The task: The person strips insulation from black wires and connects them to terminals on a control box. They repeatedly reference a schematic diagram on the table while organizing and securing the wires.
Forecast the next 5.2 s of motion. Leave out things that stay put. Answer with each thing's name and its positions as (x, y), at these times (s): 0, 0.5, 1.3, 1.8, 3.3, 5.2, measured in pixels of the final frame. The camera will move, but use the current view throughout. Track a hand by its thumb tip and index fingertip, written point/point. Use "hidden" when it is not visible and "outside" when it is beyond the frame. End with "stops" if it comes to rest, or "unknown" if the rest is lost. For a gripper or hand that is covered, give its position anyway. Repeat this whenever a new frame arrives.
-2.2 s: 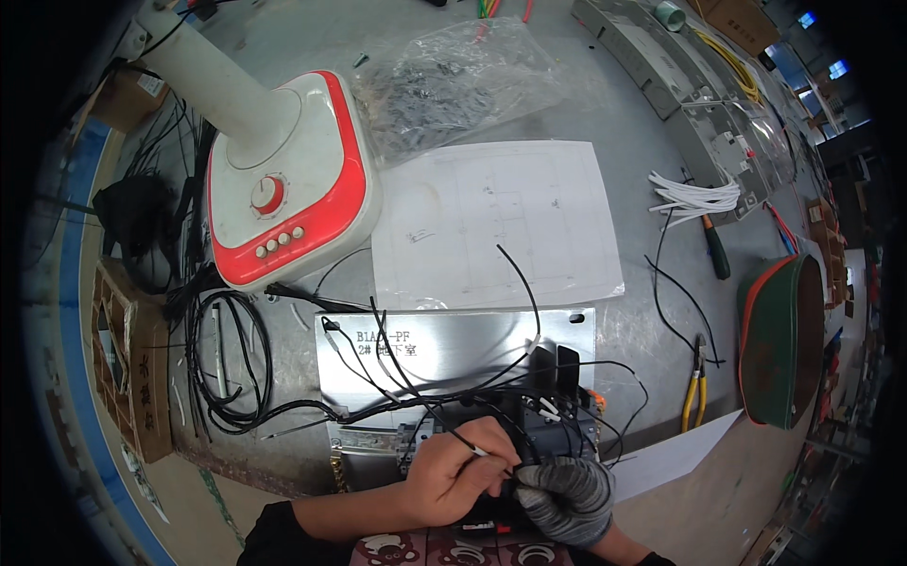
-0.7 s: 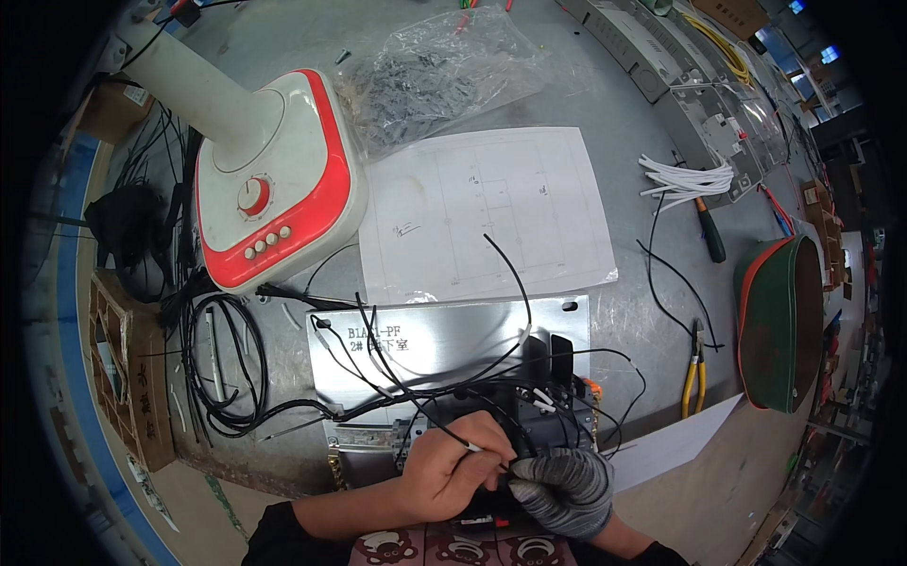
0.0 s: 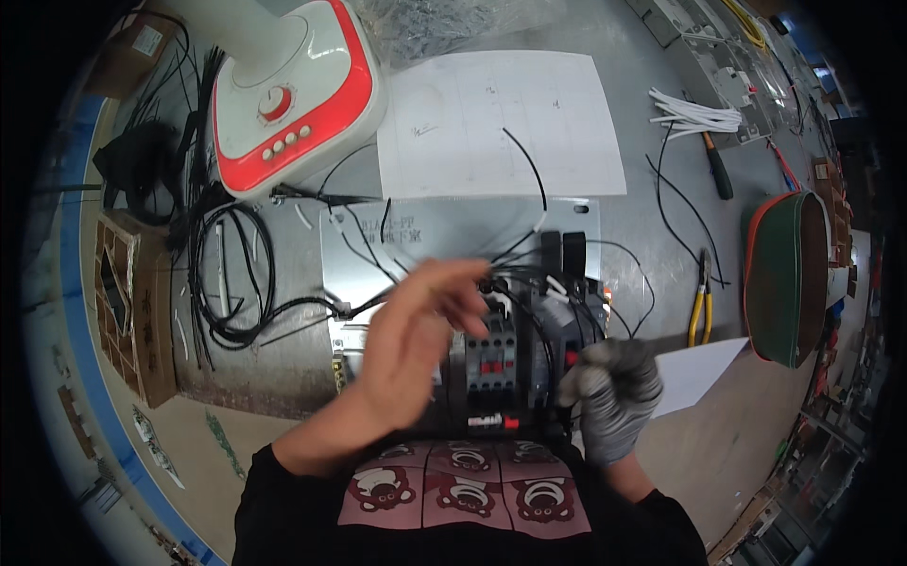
black wire with white marker sleeves: (592, 323) (694, 336) (569, 382) (634, 357) (741, 362) (450, 317)
left hand: (445, 319)/(476, 273) (448, 269)/(459, 254) (464, 278)/(465, 263) (523, 226)/(524, 222) (645, 273)/(640, 268) (458, 324)/(482, 316)
right hand: (578, 376)/(588, 356) (675, 383)/(671, 365) (602, 428)/(603, 406) (636, 400)/(636, 386) (698, 382)/(684, 363) (487, 372)/(482, 340)

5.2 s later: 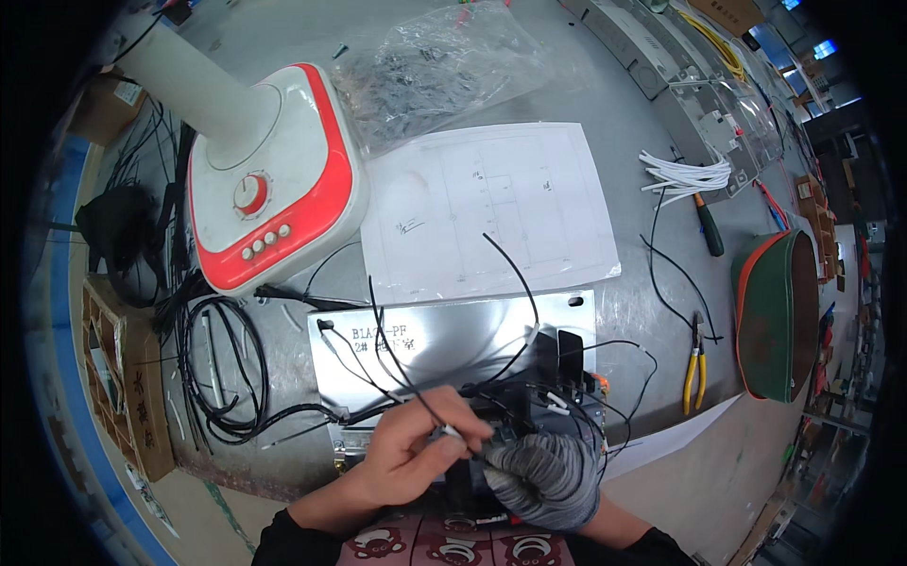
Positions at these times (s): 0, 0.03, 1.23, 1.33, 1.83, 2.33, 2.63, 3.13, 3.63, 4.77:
black wire with white marker sleeves: (451, 432) (449, 434) (432, 453) (434, 457) (432, 449) (428, 452) (431, 447) (431, 445) (432, 440) (434, 436)
left hand: (460, 443)/(483, 432) (460, 446)/(481, 436) (455, 452)/(468, 454) (458, 455)/(472, 457) (454, 447)/(470, 449) (449, 448)/(468, 451) (454, 446)/(470, 449) stops
right hand: (490, 476)/(484, 451) (490, 477)/(484, 454) (477, 494)/(464, 483) (478, 498)/(465, 487) (481, 498)/(471, 475) (481, 501)/(465, 478) (482, 503)/(466, 477) (478, 499)/(461, 475) (482, 498)/(465, 475) (486, 497)/(468, 471)

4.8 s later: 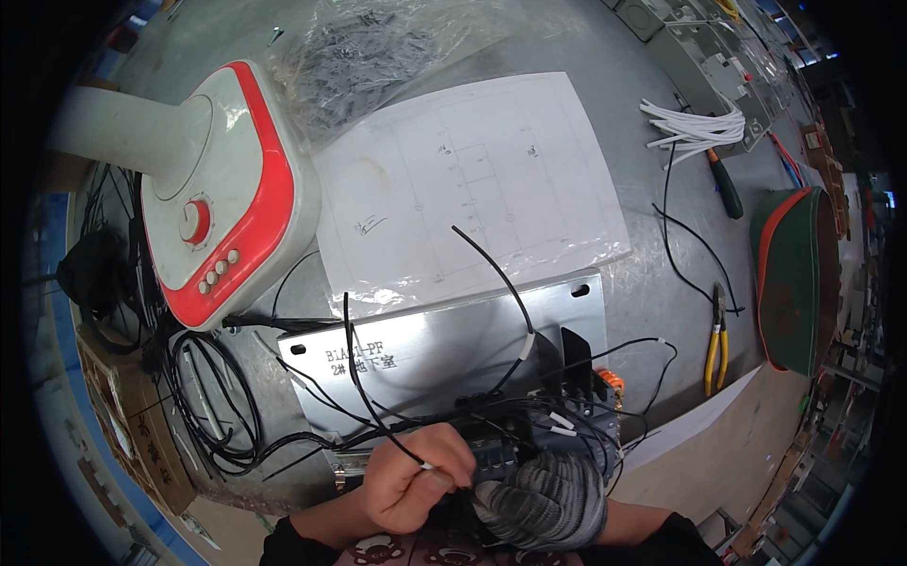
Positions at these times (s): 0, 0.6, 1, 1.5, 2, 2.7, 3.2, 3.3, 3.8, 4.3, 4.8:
black wire with white marker sleeves: (427, 466) (428, 464) (427, 464) (429, 463) (431, 465) outside outside outside outside outside (490, 478)
left hand: (446, 475)/(460, 476) (445, 473)/(460, 475) (445, 474)/(460, 474) (445, 472)/(461, 476) (448, 473)/(464, 477) outside unknown
right hand: (493, 517)/(469, 495) (491, 520)/(467, 494) (489, 519)/(466, 495) (494, 518)/(472, 494) (487, 511)/(469, 495) outside outside outside outside outside/(551, 565) (550, 487)/(542, 477)

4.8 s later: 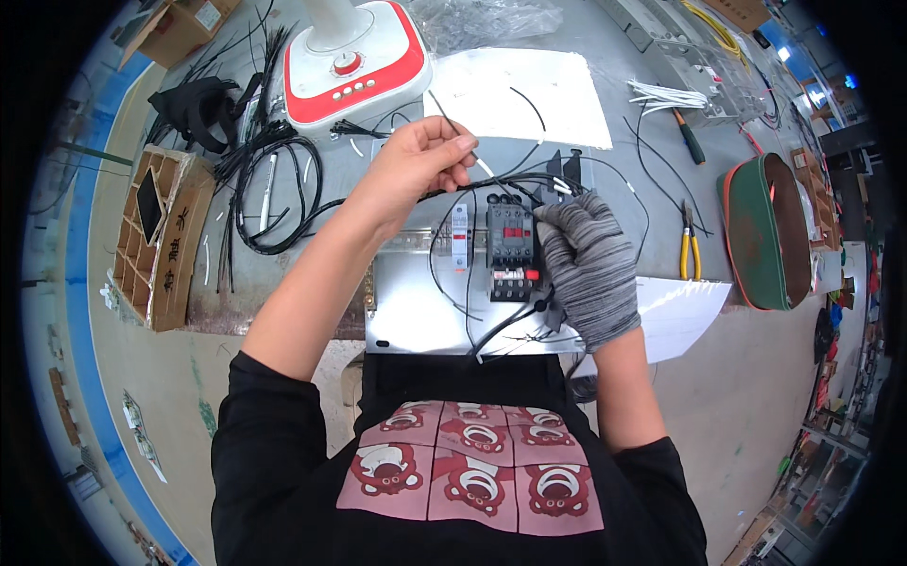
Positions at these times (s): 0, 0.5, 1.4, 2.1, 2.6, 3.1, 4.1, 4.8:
black wire with white marker sleeves: (513, 195) (523, 188) (514, 192) (509, 199) (511, 212) (511, 214) (528, 213) (544, 253)
left hand: (472, 139)/(474, 150) (441, 171)/(440, 170) (471, 184)/(484, 178) (482, 196)/(484, 189) (488, 205)/(484, 197) (490, 207)/(480, 203) (494, 201)/(484, 195) (494, 195)/(488, 192)
right hand: (554, 227)/(548, 215) (583, 207)/(576, 197) (550, 223)/(542, 207) (542, 231)/(534, 210) (546, 229)/(535, 214) (545, 232)/(537, 219) (562, 246)/(552, 219) (559, 351)/(558, 319)

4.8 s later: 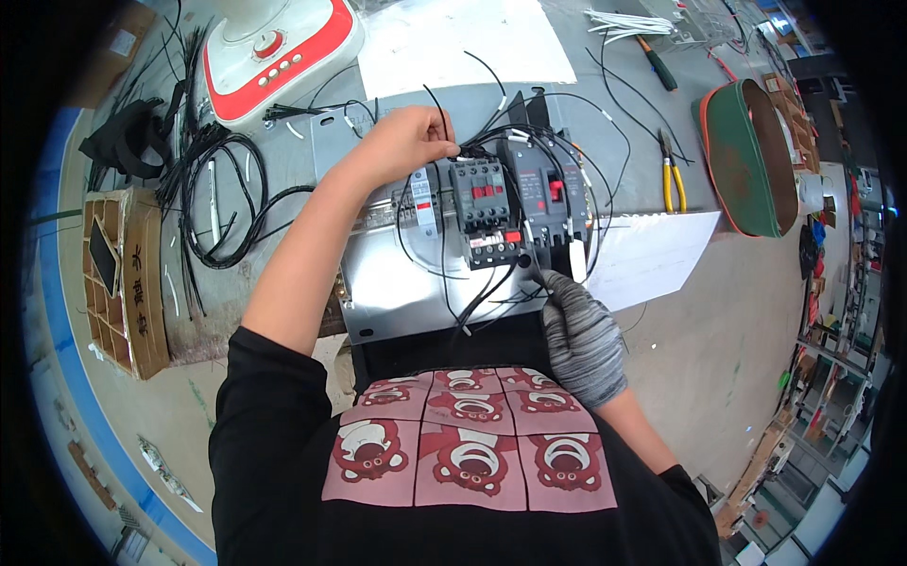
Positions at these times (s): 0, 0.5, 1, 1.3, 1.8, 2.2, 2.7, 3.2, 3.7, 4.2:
black wire with white marker sleeves: (519, 205) (512, 231) (512, 240) (517, 248) (513, 270) (513, 264) (507, 299) (545, 262) (544, 301) (527, 245)
left hand: (453, 150)/(446, 148) (454, 146)/(445, 140) (451, 139)/(444, 135) (452, 141)/(446, 135) (447, 137)/(446, 132) (441, 135)/(425, 127) (484, 275)/(514, 257) (487, 267)/(488, 243) (519, 282)/(499, 257) (515, 260)/(511, 249)
right hand: (552, 308)/(546, 275) (560, 358)/(543, 330) (572, 391)/(566, 377) (554, 400)/(548, 383) (568, 436)/(556, 411) (568, 399)/(567, 394) (577, 396)/(575, 391) (628, 370)/(624, 353) (635, 257)/(635, 232) (589, 186)/(607, 170)

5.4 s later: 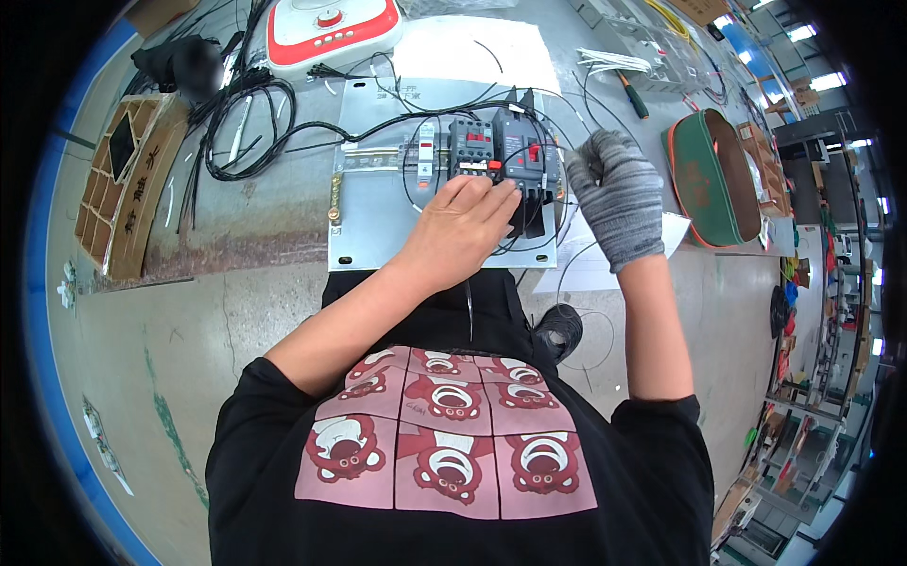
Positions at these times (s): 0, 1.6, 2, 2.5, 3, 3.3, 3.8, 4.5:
black wire with white marker sleeves: (510, 163) (521, 170) (520, 174) (527, 162) (528, 185) (530, 185) (523, 173) (523, 173)
yellow-handled pliers: (638, 179) (638, 179) (629, 170) (733, 216) (541, 270) (543, 282) (565, 292) (617, 306)
left hand: (501, 226)/(517, 198) (517, 212)/(524, 201) (517, 217)/(514, 212) (532, 210)/(529, 206) (544, 232)/(542, 226) (544, 247)/(541, 242) (577, 289)/(560, 282) (546, 247)/(537, 248)
right hand: (575, 159)/(587, 154) (545, 200)/(548, 181) (631, 181)/(639, 178) (744, 208)/(739, 185) (542, 279)/(540, 254) (540, 281)/(541, 253) (535, 304)/(528, 284) (587, 306)/(589, 299)

